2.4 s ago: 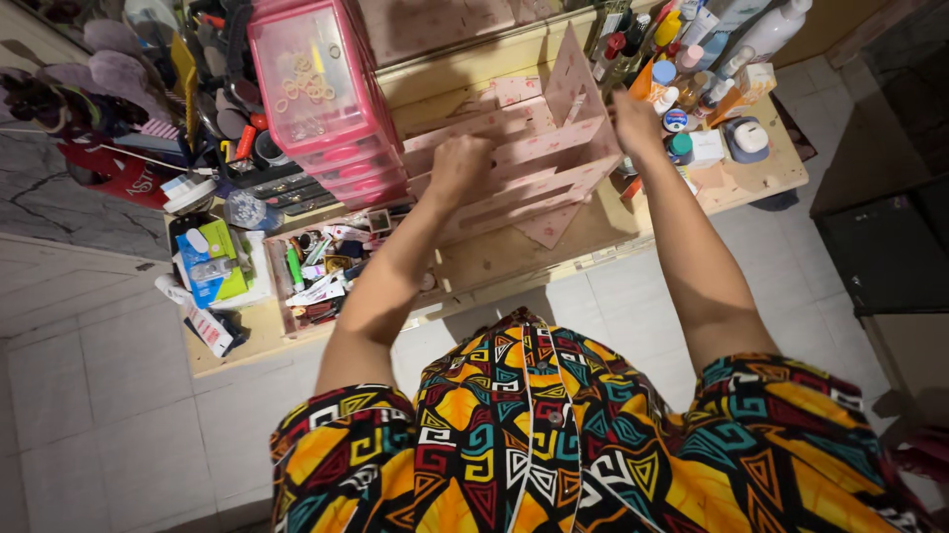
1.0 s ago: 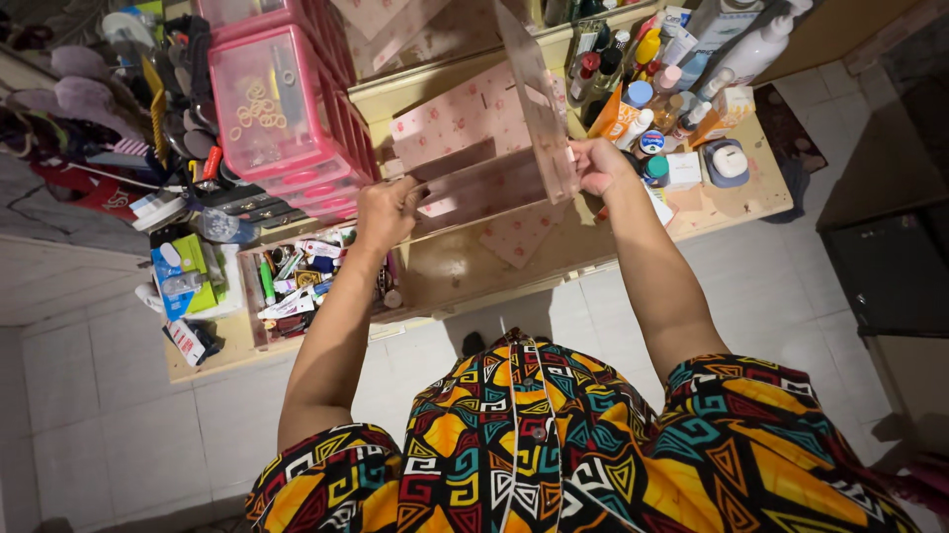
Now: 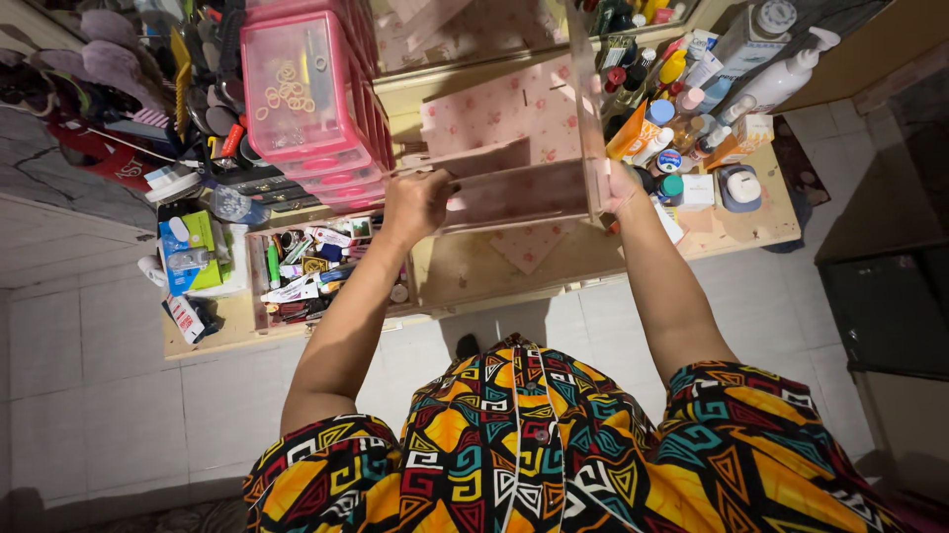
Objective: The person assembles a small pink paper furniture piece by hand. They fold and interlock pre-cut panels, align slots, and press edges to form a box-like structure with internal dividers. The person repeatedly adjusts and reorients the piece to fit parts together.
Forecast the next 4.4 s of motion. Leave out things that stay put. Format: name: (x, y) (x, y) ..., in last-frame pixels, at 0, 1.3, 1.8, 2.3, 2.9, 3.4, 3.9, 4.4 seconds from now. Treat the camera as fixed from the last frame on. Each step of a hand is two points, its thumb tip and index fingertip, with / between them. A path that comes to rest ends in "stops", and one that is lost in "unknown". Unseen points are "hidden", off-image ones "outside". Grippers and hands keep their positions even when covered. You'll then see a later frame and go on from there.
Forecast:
pink floral organizer with dividers: (512, 185) (490, 154) (489, 163) (490, 160) (486, 168) (487, 187) (490, 183) (479, 173)
pink floral side panel with long slot: (587, 111) (537, 61) (539, 72) (539, 74) (542, 83) (549, 110) (551, 109) hidden
left hand: (456, 184)/(449, 187) (421, 165)/(412, 167) (426, 169)/(421, 170) (418, 171)/(419, 175) (419, 178)/(418, 180) (424, 188)/(425, 191) (422, 188)/(424, 189) (437, 174)/(434, 172)
right hand: (585, 152)/(565, 161) (602, 119)/(598, 99) (557, 112)/(557, 99) (612, 112)/(609, 103) (602, 108)/(597, 99) (581, 80)/(582, 80) (585, 100)/(581, 102) (419, 3)/(419, 12)

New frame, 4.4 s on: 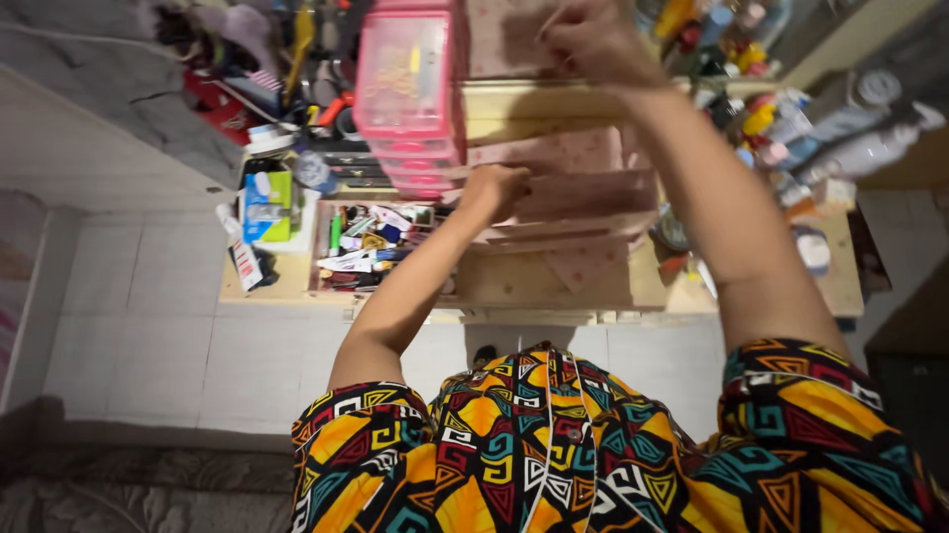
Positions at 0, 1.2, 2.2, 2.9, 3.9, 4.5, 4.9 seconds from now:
pink floral organizer with dividers: (560, 200) (573, 204) (569, 208) stops
pink floral side panel with long slot: hidden (645, 147) (647, 166) (636, 161) (635, 191) (635, 182) (635, 182)
left hand: (520, 193)/(518, 190) (539, 193)/(535, 190) (532, 189)/(533, 177) (564, 228)/(563, 200) (572, 233)/(566, 208) stops
right hand: (553, 37)/(550, 45) (652, 175)/(651, 179) (636, 246)/(632, 231) (633, 229)/(633, 221) (632, 254)/(627, 249) stops

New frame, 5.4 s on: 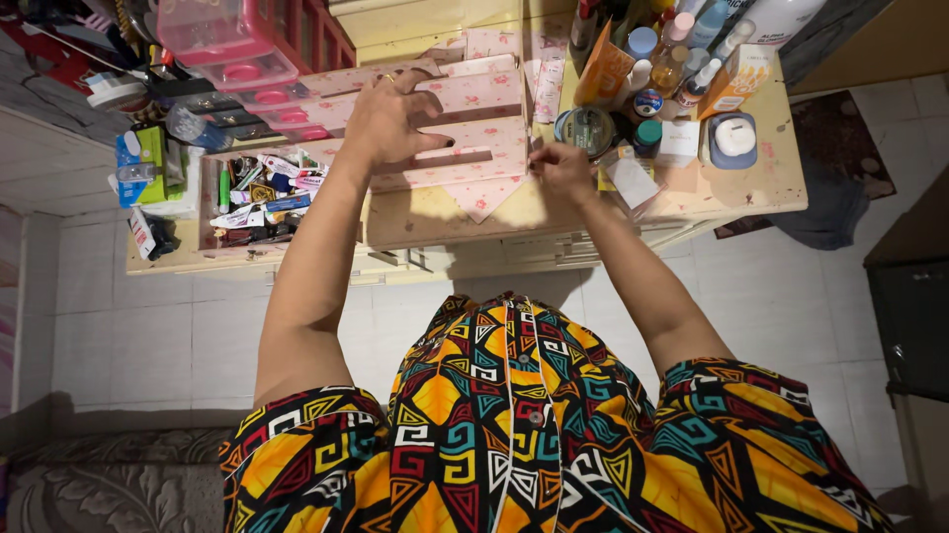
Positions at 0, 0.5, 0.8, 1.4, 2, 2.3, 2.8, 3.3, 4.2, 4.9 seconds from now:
pink floral organizer with dividers: (449, 124) (442, 133) (434, 153) (455, 131) (448, 129) (444, 133) (448, 130) (463, 130) (451, 123) (448, 124)
pink floral side panel with long slot: (528, 81) (503, 98) (510, 90) (523, 75) (532, 65) (529, 65) (533, 67) (485, 13) stops
wide pink floral panel with tabs: (423, 74) (436, 83) (433, 83) (427, 84) (421, 84) (418, 89) (419, 86) (441, 85) stops
left hand: (442, 144)/(431, 119) (420, 116)/(415, 107) (379, 124)/(380, 120) (444, 131)/(437, 115) (494, 159)/(488, 130) (483, 148)/(482, 128) (447, 106)/(468, 97) (445, 138)/(461, 101) (407, 134)/(384, 78) (403, 132)/(362, 60)
right hand: (535, 161)/(533, 156) (543, 49)/(532, 39) outside/(334, 4) outside (556, 96)/(564, 90) (556, 93)/(563, 85) (559, 83)/(570, 70) (555, 28)/(545, 10) (487, 87)/(483, 82) (496, 81)/(493, 76)

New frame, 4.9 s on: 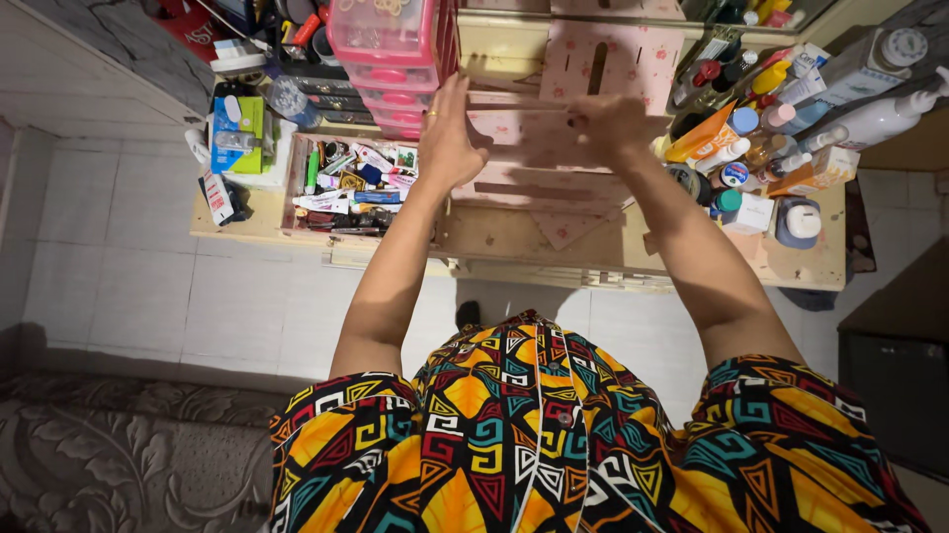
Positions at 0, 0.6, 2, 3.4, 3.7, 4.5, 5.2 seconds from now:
pink floral organizer with dividers: (526, 151) (542, 167) stops
wide pink floral panel with tabs: (526, 107) (577, 39) (557, 113) (565, 100) (566, 84) (584, 46) (600, 21)
left hand: (481, 149)/(462, 76) (491, 111)/(492, 74) (483, 111)/(488, 105) (474, 77)/(469, 64) (473, 69)/(465, 72) (480, 14)/(481, 22) (461, 74)/(464, 60)
right hand: (578, 119)/(577, 114) (671, 50)/(676, 33) (627, 121)/(631, 114) (664, 83)/(663, 73) (684, 67)/(680, 59) (699, 36)/(718, 1) (738, 32)/(728, 26)

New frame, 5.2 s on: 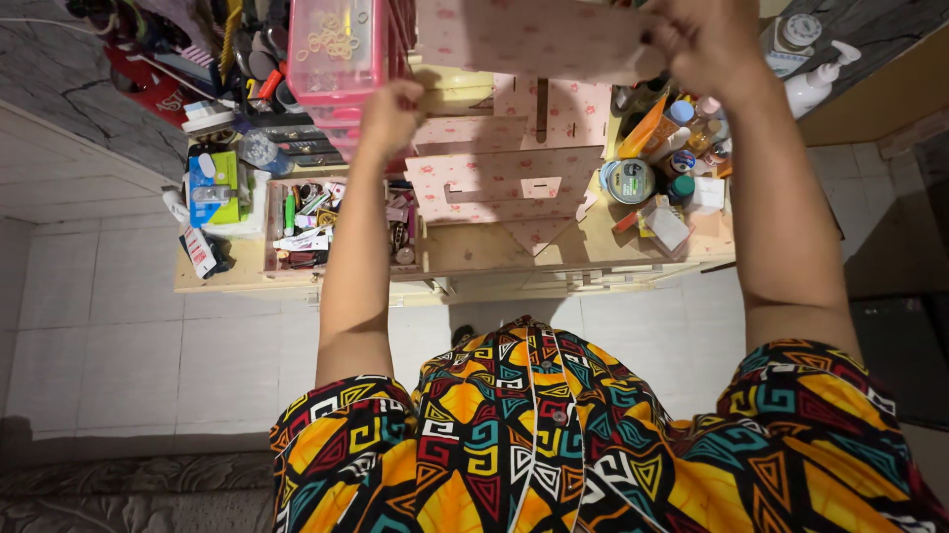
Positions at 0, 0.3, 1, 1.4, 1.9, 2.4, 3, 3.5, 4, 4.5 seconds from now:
pink floral organizer with dividers: (507, 172) (501, 168) (503, 170) (498, 166) (502, 167) (499, 166) (491, 167) (480, 167) (482, 155) (493, 123)
wide pink floral panel with tabs: (537, 36) (530, 49) (488, 124) (481, 127) (482, 127) (478, 120) (462, 119) (465, 120) (489, 101) (481, 51)
left hand: (418, 101)/(419, 88) (412, 118)/(414, 113) (409, 135)/(412, 116) (413, 135)/(419, 123) (412, 137)/(419, 128) (416, 136)/(420, 126) (389, 147)/(399, 139) (407, 153)/(415, 158) (409, 158)/(415, 156) (405, 100)/(410, 103)
right hand: (660, 30)/(650, 26) (658, 36)/(653, 34) (556, 130)/(549, 120) (552, 132)/(540, 133) (540, 136)/(547, 136) (525, 160)/(529, 124) (509, 152)/(508, 149) (514, 149)/(513, 148) (543, 144)/(541, 138) (567, 144)/(567, 134)

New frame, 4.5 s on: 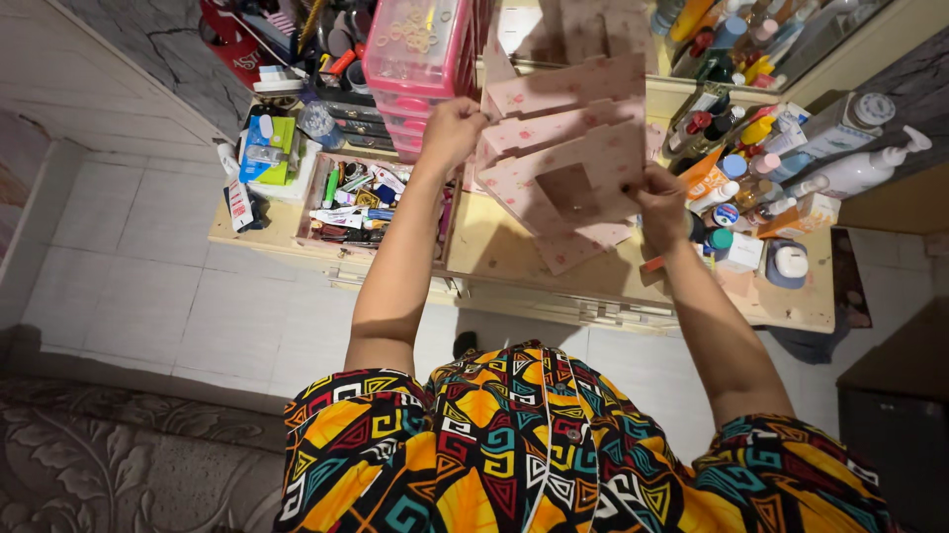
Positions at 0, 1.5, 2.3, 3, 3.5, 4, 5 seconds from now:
pink floral organizer with dividers: (564, 155) (572, 157) (575, 141) (587, 124) (586, 127) (587, 137) (547, 164)
wide pink floral panel with tabs: (566, 86) (594, 109) (597, 99) (607, 85) (606, 85) (620, 103) (560, 100)
pink floral flat panel: (483, 141) (483, 141) (483, 141) (496, 101) (499, 113) (492, 125) (416, 125)
left hand: (485, 116)/(488, 120) (519, 102)/(518, 77) (502, 141)/(481, 136) (515, 162)/(523, 124) (516, 142)/(516, 119) (500, 117)/(496, 108) (454, 44)/(452, 31)
right hand: (627, 189)/(630, 180) (588, 156)/(577, 106) (595, 145)/(615, 150) (608, 132)/(628, 137) (613, 136)/(633, 140) (627, 160)/(638, 164) (535, 155)/(554, 147)

